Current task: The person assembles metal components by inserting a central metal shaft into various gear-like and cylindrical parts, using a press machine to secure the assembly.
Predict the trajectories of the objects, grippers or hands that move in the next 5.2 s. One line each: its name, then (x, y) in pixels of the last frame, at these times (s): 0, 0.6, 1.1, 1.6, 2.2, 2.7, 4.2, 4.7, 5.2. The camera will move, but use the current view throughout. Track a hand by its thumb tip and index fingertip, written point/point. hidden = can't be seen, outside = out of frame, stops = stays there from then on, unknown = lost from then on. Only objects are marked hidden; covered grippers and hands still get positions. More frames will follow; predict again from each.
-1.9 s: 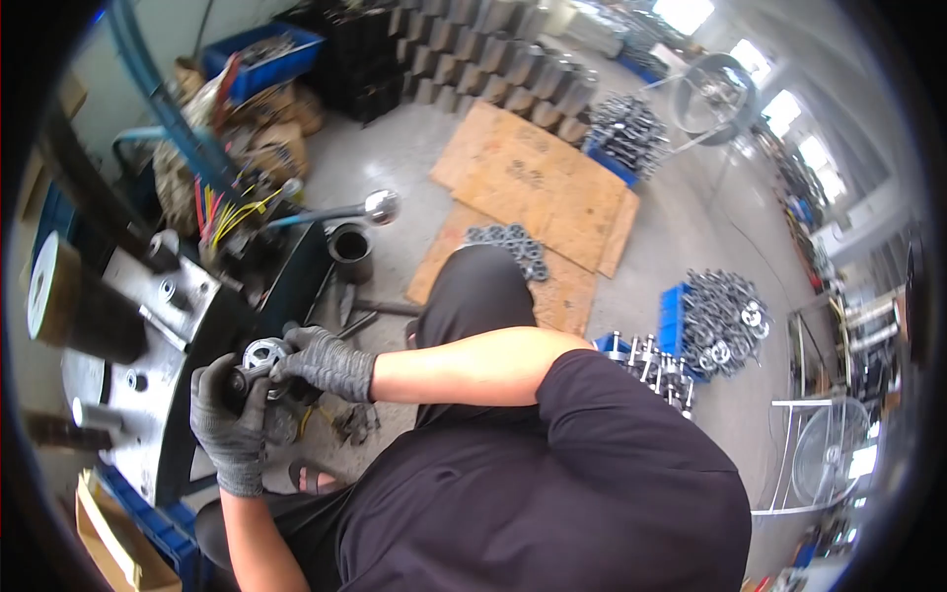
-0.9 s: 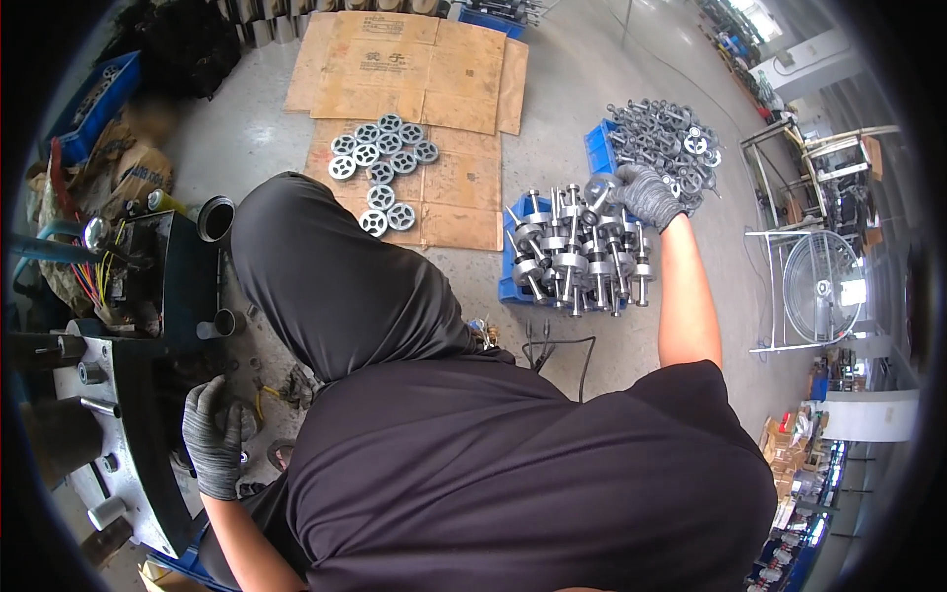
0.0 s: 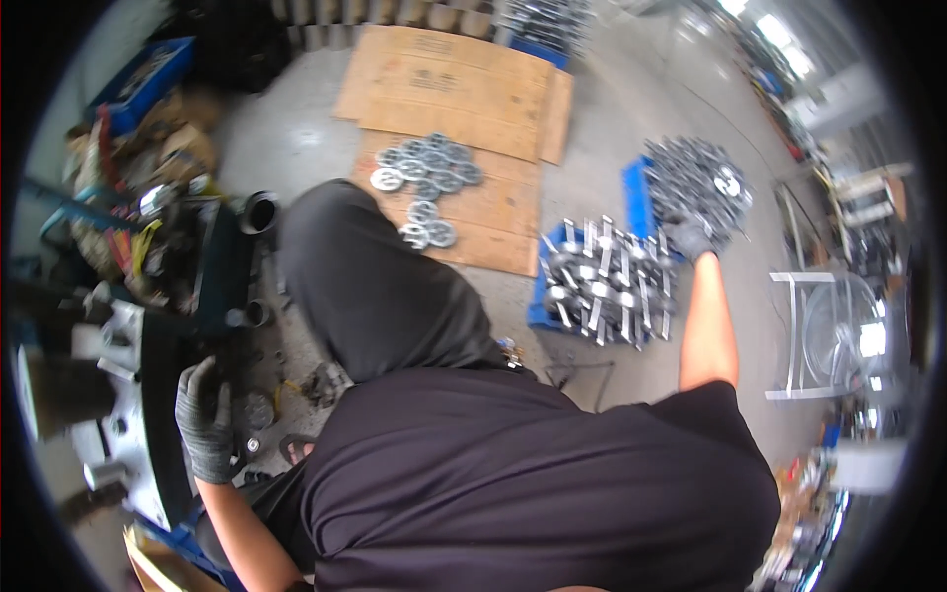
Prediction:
steel shaft: hidden hidden hidden hidden hidden (225, 571) (141, 356) (237, 272) (465, 199)
left hand: (220, 388)/(211, 360) (275, 570)/(267, 569) (351, 529)/(345, 533) (348, 465)/(338, 471) (343, 467)/(341, 470) (235, 566)/(230, 557) (165, 392)/(169, 382) (236, 400)/(228, 387) (241, 416)/(234, 404)
right hand: (665, 230)/(665, 220) (236, 265)/(223, 272) (258, 252)/(252, 256) (276, 206)/(270, 206) (246, 257)/(239, 255) (141, 304)/(127, 294) (134, 363)/(135, 360) (217, 254)/(221, 239) (471, 173)/(463, 193)

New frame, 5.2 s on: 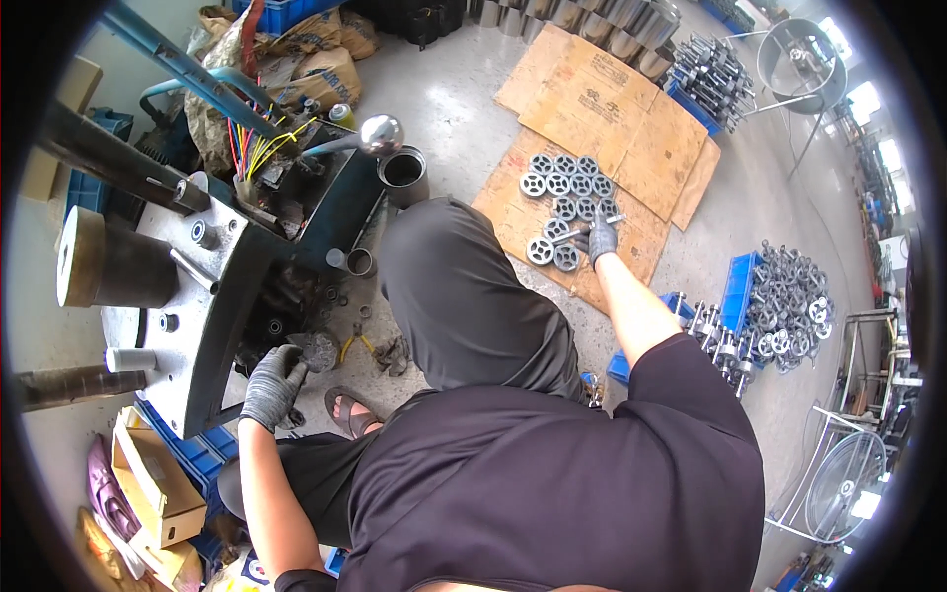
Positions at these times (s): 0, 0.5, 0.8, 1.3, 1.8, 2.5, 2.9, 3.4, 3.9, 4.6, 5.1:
steel shaft: (586, 229) (571, 245) (572, 252) (578, 255) (555, 281) (529, 271) (542, 242) (573, 247) (552, 273) hidden hidden
stained cardboard sheet: (570, 219) (570, 219) (570, 219) (580, 199) (572, 210) (562, 220) (564, 224) (581, 226) (568, 230) stops
left hand: (303, 365)/(298, 350) (301, 374)/(295, 365) (302, 379)/(296, 374) (306, 377)/(302, 371) (306, 375)/(300, 370) (305, 383)/(299, 376) (305, 384)/(300, 375) (315, 369)/(308, 358) stops
right hand: (601, 207)/(586, 223) (563, 241)/(566, 236) (563, 247)/(568, 241) (568, 252)/(569, 248) (547, 277)/(551, 276) (521, 269)/(536, 270) (522, 265)/(527, 269) (538, 268)/(551, 263) (549, 292)/(561, 280) (544, 296)/(551, 287) (550, 309)/(547, 297)

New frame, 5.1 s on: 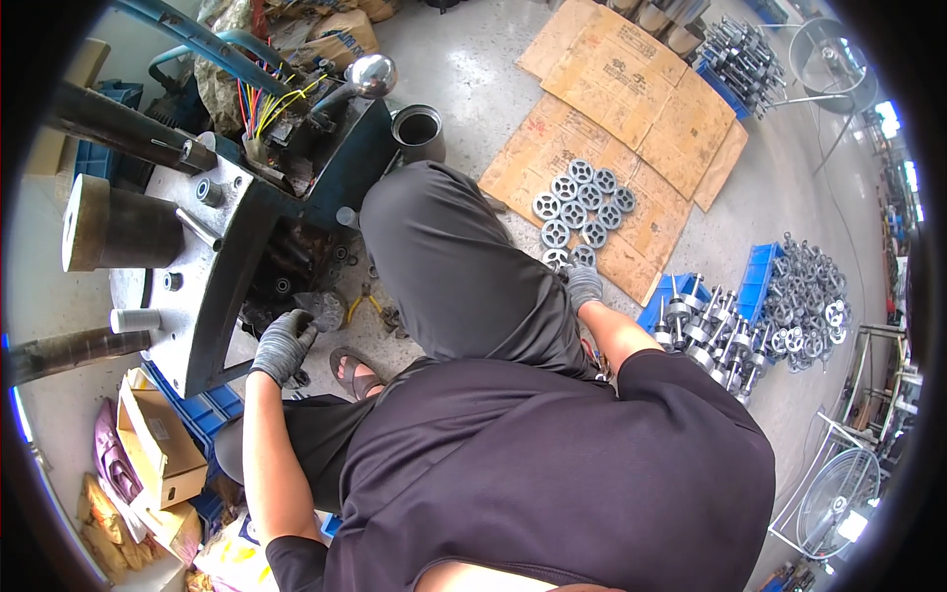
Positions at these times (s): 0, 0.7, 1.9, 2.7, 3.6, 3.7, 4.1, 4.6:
metal gear wheel: hidden hidden (327, 291) (319, 269) (75, 226) (76, 225) (81, 201) (75, 209)
blue press lever with ball knob: (343, 90) (343, 90) (343, 90) (343, 90) (343, 90) (343, 90) (343, 90) (250, 82)
small metal collar: hidden hidden (253, 257) (255, 241) (40, 249) (38, 244) (45, 212) (40, 212)
left hand: (313, 329)/(308, 318) (313, 323)/(306, 309) (299, 264)/(308, 261) (290, 244)/(310, 252) (60, 219)/(58, 216) (59, 219)/(56, 218) (69, 190)/(68, 191) (60, 198)/(62, 200)
right hand: (565, 280)/(563, 267) (560, 273)/(566, 268) (329, 226)/(325, 219) (374, 241)/(379, 232) (353, 260)/(346, 254) (349, 270)/(340, 258) (333, 285)/(314, 283) (214, 23)/(176, 14)

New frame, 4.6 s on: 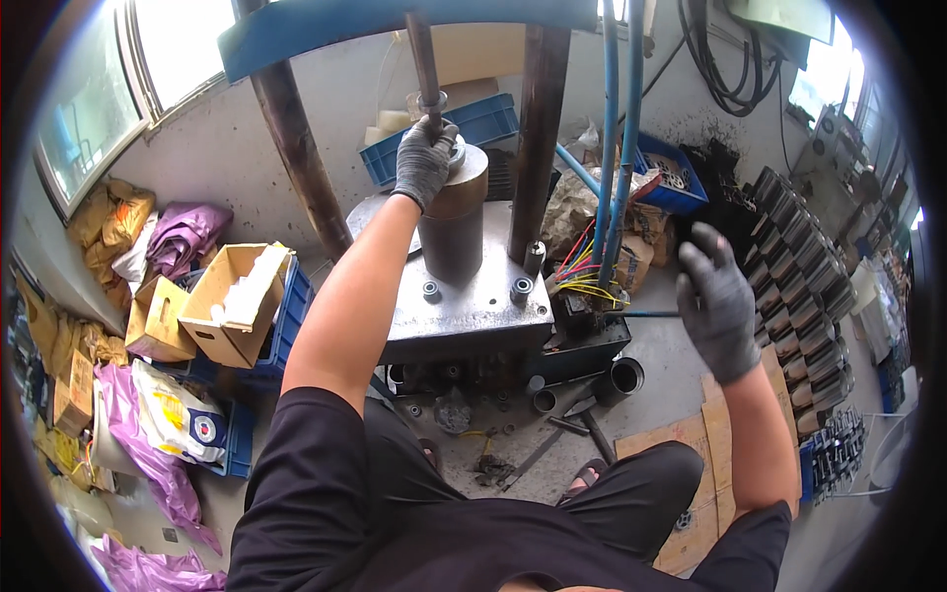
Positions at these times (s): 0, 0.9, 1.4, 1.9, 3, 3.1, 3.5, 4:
steel shaft: (428, 86) (438, 79) (443, 72) (445, 84) stops
blue press lever with ball knob: (658, 314) (661, 287) (665, 300) (651, 353) (640, 377) (640, 376) (640, 372) (644, 366)
small metal collar: (431, 102) (441, 101) (444, 92) (448, 113) stops
left hand: (453, 129)/(449, 129) (460, 132)/(453, 131) (456, 134)/(452, 132) (468, 117)/(446, 94) (466, 125)/(457, 110) stops
right hand: (690, 275)/(690, 245) (684, 226)/(687, 223) (681, 249)/(685, 215) (670, 412)/(665, 391) (650, 442)/(659, 446) (652, 441)/(660, 443) (657, 441)/(656, 435) (663, 433)/(662, 424)

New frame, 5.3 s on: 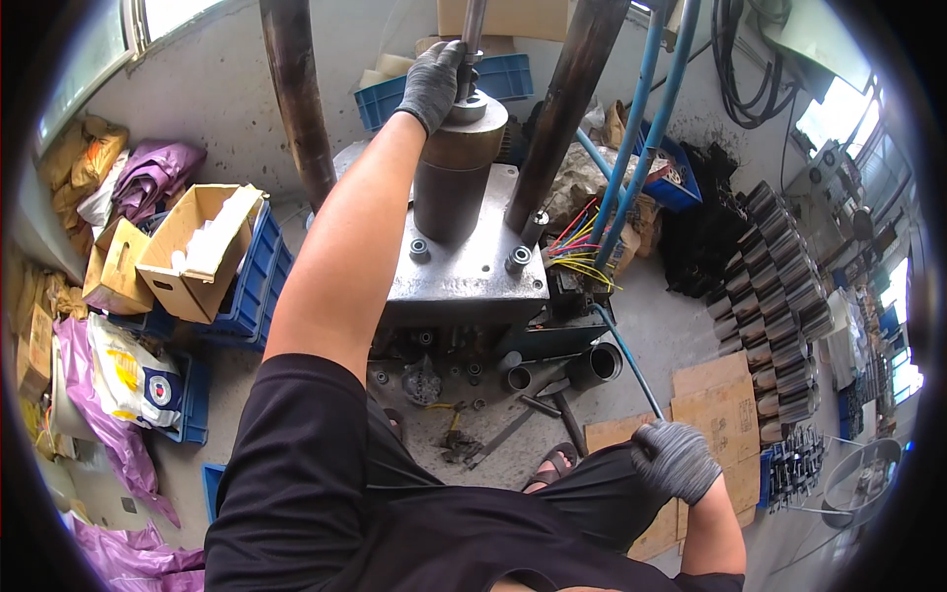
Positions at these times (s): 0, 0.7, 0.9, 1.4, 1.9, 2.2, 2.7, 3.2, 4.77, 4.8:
blue press lever with ball knob: (632, 366) (634, 345) (662, 306) (634, 348) (635, 351) (633, 364) (634, 353) (635, 357) (667, 283) (670, 281)
left hand: (459, 41)/(474, 51) (454, 41)/(467, 54) (480, 53)/(473, 60) (449, 41)/(467, 49) (449, 50)/(465, 50) (449, 48)/(468, 53) (455, 55)/(470, 63) (458, 56)/(474, 65) (464, 56)/(472, 59) (465, 55)/(474, 59)
right hand: (636, 451)/(643, 443) (661, 408)/(661, 391) (716, 260)/(721, 219) (652, 425)/(650, 399) (647, 426)/(645, 403) (635, 452)/(646, 446) (644, 430)/(649, 419) (647, 442)/(650, 431) (716, 215)/(720, 188) (714, 200)/(718, 170)

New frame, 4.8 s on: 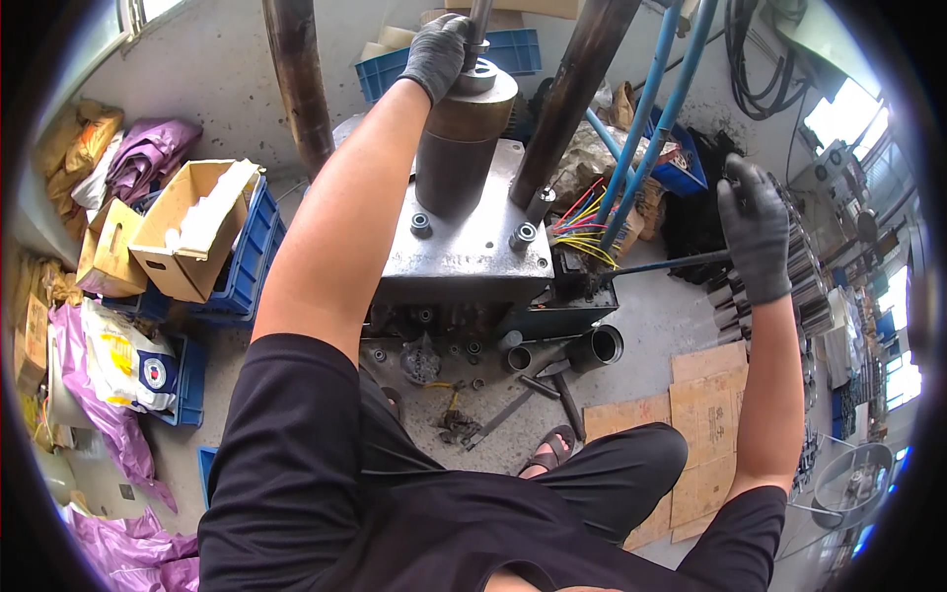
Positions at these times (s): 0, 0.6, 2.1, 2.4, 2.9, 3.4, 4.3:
steel shaft: (479, 22) (475, 20) (486, 1) (486, 1) (448, 7) outside outside
metal gear wheel: (476, 75) (471, 76) (468, 75) (468, 75) (445, 73) (436, 37) (463, 40)
blue press lever with ball knob: (678, 263) (678, 254) (676, 344) (676, 344) (676, 344) (676, 344) (665, 328)
small metal ring: hidden hidden (443, 186) (470, 143) (498, 106) (467, 94) (472, 86)
left hand: (469, 26)/(477, 31) (463, 11)/(466, 26) (438, 182)/(441, 171) (468, 118)/(473, 107) (459, 58)/(447, 43) (430, 3)/outside (467, 22)/(456, 8)
right hand: (724, 185)/(729, 154) (700, 155)/(709, 161) (512, 237)/(511, 195) (485, 152)/(499, 125) (504, 111)/(523, 125) (502, 111)/(503, 107) (670, 373)/(683, 362)

